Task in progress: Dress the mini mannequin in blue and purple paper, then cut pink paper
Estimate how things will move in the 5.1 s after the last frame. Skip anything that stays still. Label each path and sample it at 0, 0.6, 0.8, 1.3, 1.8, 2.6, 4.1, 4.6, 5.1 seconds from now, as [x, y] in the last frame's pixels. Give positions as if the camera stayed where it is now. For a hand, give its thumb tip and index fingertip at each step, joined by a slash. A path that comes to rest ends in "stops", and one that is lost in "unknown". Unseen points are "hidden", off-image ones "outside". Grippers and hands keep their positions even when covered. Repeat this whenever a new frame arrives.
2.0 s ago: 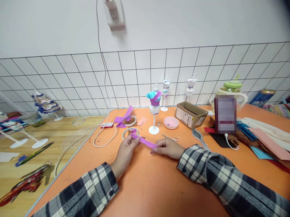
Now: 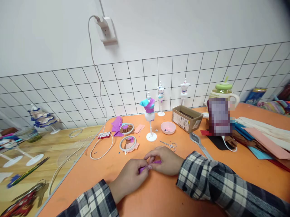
purple paper strip: [150, 166] [146, 166] [148, 157] [146, 158] [132, 155] [133, 149] [137, 145] stops
large folded pink paper: [268, 142] [268, 142] [268, 142] [268, 142] [268, 142] [268, 142] [268, 142] [252, 149] [236, 156]
left hand: [145, 170]/[143, 177] [149, 164]/[145, 174] [145, 156]/[146, 157] [130, 153]/[130, 148] [125, 146]/[125, 148] [126, 151]/[128, 150] [122, 135]/[125, 130] [135, 155]/[142, 155] [147, 167]/[154, 153]
right hand: [149, 168]/[144, 162] [152, 163]/[150, 163] [153, 156]/[151, 158] [153, 155]/[152, 156] [137, 149]/[136, 149] [136, 154]/[134, 150] [155, 164]/[149, 159] unknown

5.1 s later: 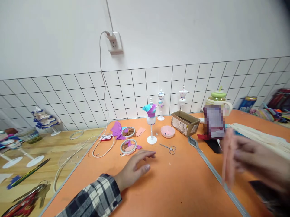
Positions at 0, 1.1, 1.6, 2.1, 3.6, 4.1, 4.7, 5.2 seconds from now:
large folded pink paper: [229, 157] [149, 159] [193, 149] [244, 137] stops
long pink paper strip: [140, 131] [140, 131] [140, 131] [140, 131] [139, 152] [143, 159] stops
left hand: [149, 166]/[155, 154] [148, 159]/[146, 162] [137, 149]/[138, 149] [137, 128]/[138, 127] unknown
right hand: [230, 152]/[222, 150] [154, 157]/[152, 153] unknown

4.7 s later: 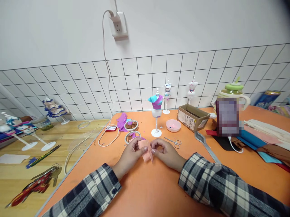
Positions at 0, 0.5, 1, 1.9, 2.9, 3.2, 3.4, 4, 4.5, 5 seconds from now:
long pink paper strip: [146, 150] [148, 151] [147, 150] [154, 147] [156, 143] [151, 152] [152, 158] [149, 162] [141, 156] [139, 158]
left hand: [148, 148]/[145, 144] [146, 146]/[146, 139] [147, 146]/[150, 147] [145, 147]/[146, 141] [144, 149]/[146, 144] [135, 159]/[137, 155] [137, 156]/[133, 163] [140, 159]/[134, 161] [142, 147]/[142, 150] [142, 154]/[143, 153]
right hand: [153, 152]/[153, 151] [151, 154]/[151, 145] [150, 152]/[154, 151] [165, 142]/[167, 143] [177, 130]/[178, 131] [172, 136]/[173, 137] [174, 136]/[172, 134] [179, 143]/[179, 142] [186, 143]/[182, 144] [187, 145]/[183, 146]

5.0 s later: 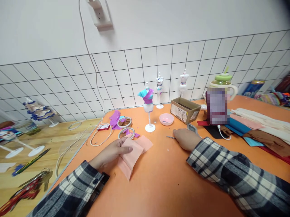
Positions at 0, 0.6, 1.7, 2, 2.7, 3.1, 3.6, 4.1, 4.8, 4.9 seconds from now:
long pink paper strip: [132, 154] [129, 154] [136, 163] [137, 161] [138, 158] [142, 155] [143, 158] [135, 151] [139, 161] [139, 162]
small metal scissors: [172, 137] [159, 146] [158, 164] [156, 163] [164, 161] [164, 132] [165, 132] [159, 148] [159, 164] [158, 163]
left hand: [134, 150]/[135, 149] [134, 145]/[136, 141] [144, 154]/[142, 134] [143, 150]/[136, 131] [141, 158]/[138, 131] [144, 157]/[149, 141] [146, 154]/[153, 149] [139, 147]/[140, 149] [146, 155]/[147, 145] [145, 154]/[146, 143]
right hand: [180, 137]/[176, 138] [160, 154]/[160, 153] [156, 172]/[163, 175] [158, 173]/[160, 176] [162, 168]/[162, 165] [156, 139]/[161, 137] [156, 136]/[163, 135] [158, 149]/[157, 158] [154, 175]/[160, 178] [154, 175]/[160, 178]

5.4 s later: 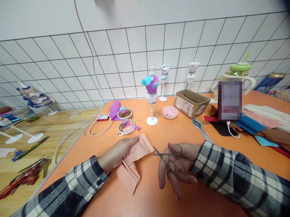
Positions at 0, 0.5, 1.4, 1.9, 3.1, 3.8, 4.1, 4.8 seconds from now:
long pink paper strip: [134, 158] [135, 161] [137, 164] [136, 165] [136, 169] stops
small metal scissors: [163, 158] [162, 164] [162, 160] [161, 166] [158, 164] stops
left hand: [142, 139]/[141, 148] [140, 142]/[145, 142] [143, 154]/[144, 141] [138, 151]/[144, 140] [145, 156]/[148, 159] [147, 160]/[146, 158] stops
right hand: [160, 141]/[162, 185] [164, 160]/[161, 190] [162, 169]/[159, 180] [163, 179]/[153, 184] [163, 182]/[149, 185] [163, 186]/[151, 191] [162, 184]/[156, 186] [161, 182]/[157, 185]

